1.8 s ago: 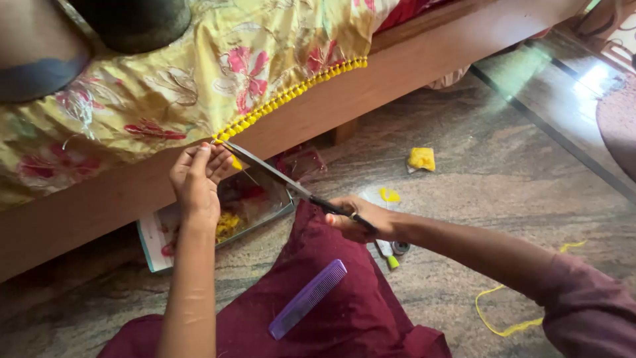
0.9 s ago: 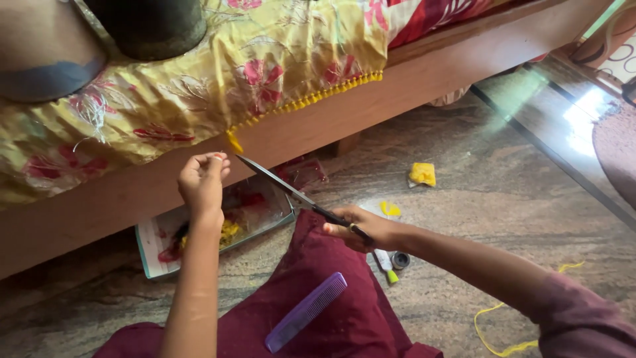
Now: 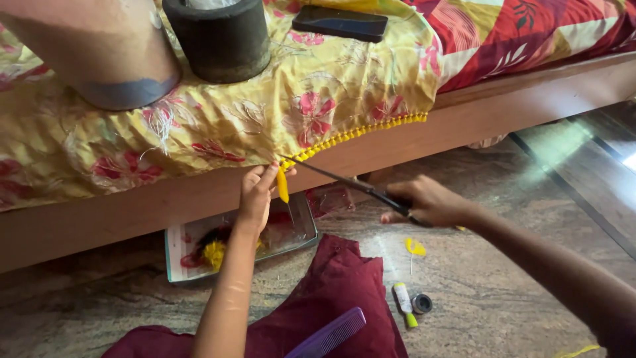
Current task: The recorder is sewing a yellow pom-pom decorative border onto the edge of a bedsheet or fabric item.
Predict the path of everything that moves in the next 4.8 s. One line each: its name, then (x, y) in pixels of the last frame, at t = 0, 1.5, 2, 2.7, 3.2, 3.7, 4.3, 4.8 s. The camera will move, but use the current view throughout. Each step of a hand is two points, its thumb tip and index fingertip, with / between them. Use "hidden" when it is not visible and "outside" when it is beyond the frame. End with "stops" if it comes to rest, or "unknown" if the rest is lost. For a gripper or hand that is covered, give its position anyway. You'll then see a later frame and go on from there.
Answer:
black-handled scissors: (356, 185) (340, 170) (341, 172) (342, 312) outside outside hidden hidden
needle with yellow thread bundle: hidden hidden hidden hidden hidden hidden (302, 248) (321, 265)
small yellow thread tuft: (283, 186) (274, 196) (274, 194) (266, 196) (275, 201) (278, 209) (249, 206) hidden
left hand: (275, 164)/(285, 166) (269, 179)/(281, 177) (267, 175)/(277, 172) (260, 181)/(271, 180) (264, 186)/(275, 186) (265, 194)/(274, 192) (256, 206)/(254, 205) (220, 209)/(219, 201)
right hand: (385, 222)/(400, 213) (368, 194)/(382, 171) (369, 200)/(381, 179) outside (304, 261)/(310, 236) (311, 239)/(309, 236) (330, 269)/(336, 278) (341, 281)/(348, 283)

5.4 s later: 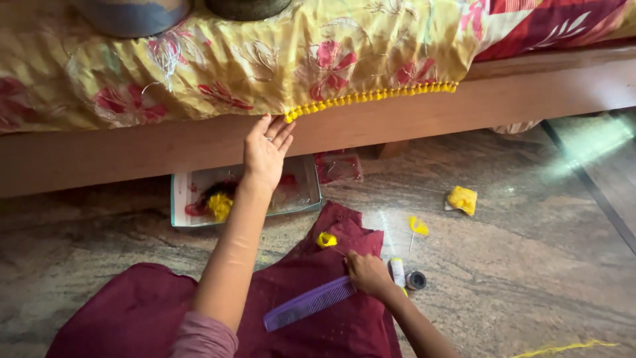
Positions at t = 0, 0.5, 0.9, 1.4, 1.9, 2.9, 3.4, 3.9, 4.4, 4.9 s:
needle with yellow thread bundle: (328, 241) (325, 240) (338, 256) stops
yellow floral fabric with pom-pom border: (260, 62) (259, 62) (259, 68) (252, 67) (251, 68) (259, 71) (263, 70) (265, 73) (266, 74) (269, 77)
left hand: (268, 117)/(281, 113) (283, 121)/(286, 119) (282, 125)/(283, 124) (275, 127)/(277, 129) (280, 126)/(283, 125) (289, 132)/(288, 129) (278, 119)/(286, 118) (303, 129)/(306, 128) (272, 112)/(308, 111) (326, 126)/(329, 125)
right hand: (346, 260)/(353, 262) (345, 261)/(351, 261) (363, 259)/(369, 259) (294, 120)/(284, 124) (306, 120)/(298, 120) (301, 124)/(298, 126) (322, 136)/(321, 134) (375, 108)/(371, 110) (383, 106)/(378, 103) (417, 99)/(410, 94)

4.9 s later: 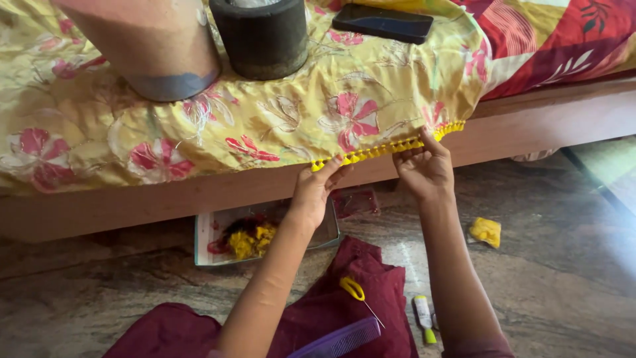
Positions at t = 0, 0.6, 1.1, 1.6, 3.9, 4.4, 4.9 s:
left hand: (336, 158)/(339, 157) (345, 160)/(349, 156) (358, 162)/(358, 155) (318, 150)/(355, 141) unknown
right hand: (426, 129)/(418, 124) (432, 131)/(425, 126) (434, 131)/(429, 129) (472, 119)/(467, 118) (378, 309)/(380, 305) stops

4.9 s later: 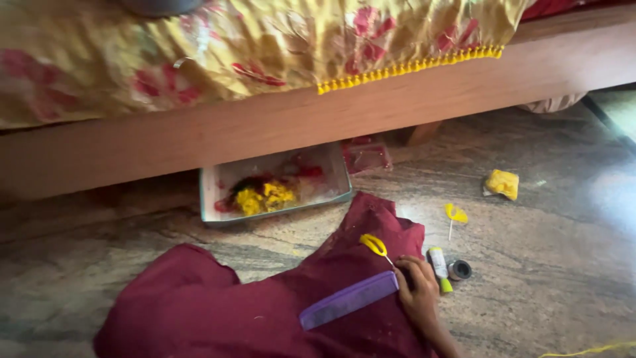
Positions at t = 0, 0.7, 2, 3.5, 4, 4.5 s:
needle with yellow thread bundle: (376, 247) (381, 183) (330, 140) (336, 132) (332, 134) (322, 142)
yellow floral fabric with pom-pom border: (288, 32) (288, 32) (294, 22) (302, 17) stops
right hand: (396, 270)/(398, 264) (388, 184)/(394, 185) (328, 116)/(325, 108) (333, 108)/(330, 102) (330, 105)/(326, 101) (327, 105)/(324, 105)

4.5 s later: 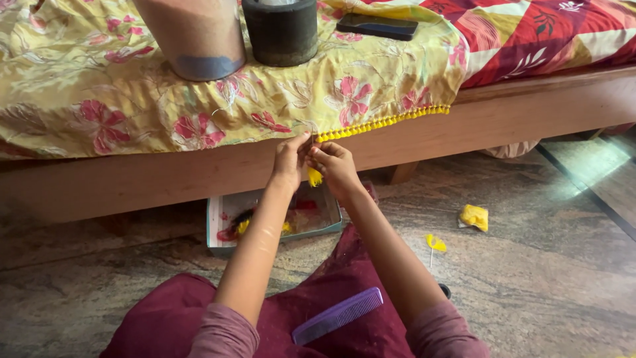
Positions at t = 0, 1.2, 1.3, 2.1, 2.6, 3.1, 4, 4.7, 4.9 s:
needle with yellow thread bundle: (314, 174) (318, 150) (319, 151) (312, 151) (313, 154) (311, 142) (313, 158) (306, 160) (306, 164)
left hand: (305, 133)/(311, 136) (310, 138)/(319, 127) (312, 135)/(320, 127) (303, 136)/(315, 130) (309, 136)/(319, 135) (305, 141)/(317, 139) (305, 147)/(295, 145) (304, 154)/(291, 159) (304, 162)/(295, 164)
right hand: (316, 147)/(313, 147) (322, 117)/(325, 115) (320, 115)/(321, 112) (322, 109)/(323, 108) (323, 107)/(322, 107) (322, 94)/(321, 94) (331, 181)/(326, 177) (319, 168)/(313, 165) (308, 153)/(304, 160)

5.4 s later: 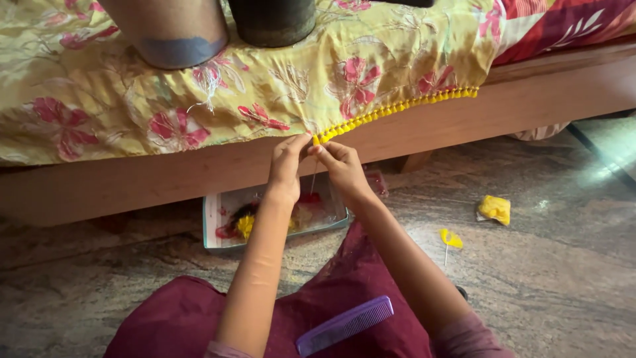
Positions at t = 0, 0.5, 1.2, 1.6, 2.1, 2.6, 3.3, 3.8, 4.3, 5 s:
purple comb: (345, 325) (345, 325) (345, 325) (345, 325) (362, 314) (392, 315) (407, 266) (421, 261) (408, 271) (470, 298)
needle with yellow thread bundle: (316, 145) (325, 147) (362, 210) (368, 270) (411, 223) (388, 248) (383, 263) (385, 266) (380, 267) (414, 240)
left hand: (306, 136)/(314, 140) (317, 139)/(321, 135) (359, 230)/(364, 211) (367, 262)/(369, 255) (401, 226)/(404, 221) (377, 262)/(379, 257) (374, 276)/(377, 275) (371, 277)/(374, 277) (368, 279)/(372, 278) (408, 242)/(408, 238)
right hand: (318, 148)/(310, 152) (342, 158)/(325, 167) (368, 220)/(369, 224) (387, 263)/(389, 256) (358, 324)/(348, 298) (409, 337)/(410, 331) (414, 281)/(414, 269) (429, 281)/(428, 269) (419, 289)/(420, 279) (463, 300)/(461, 293)

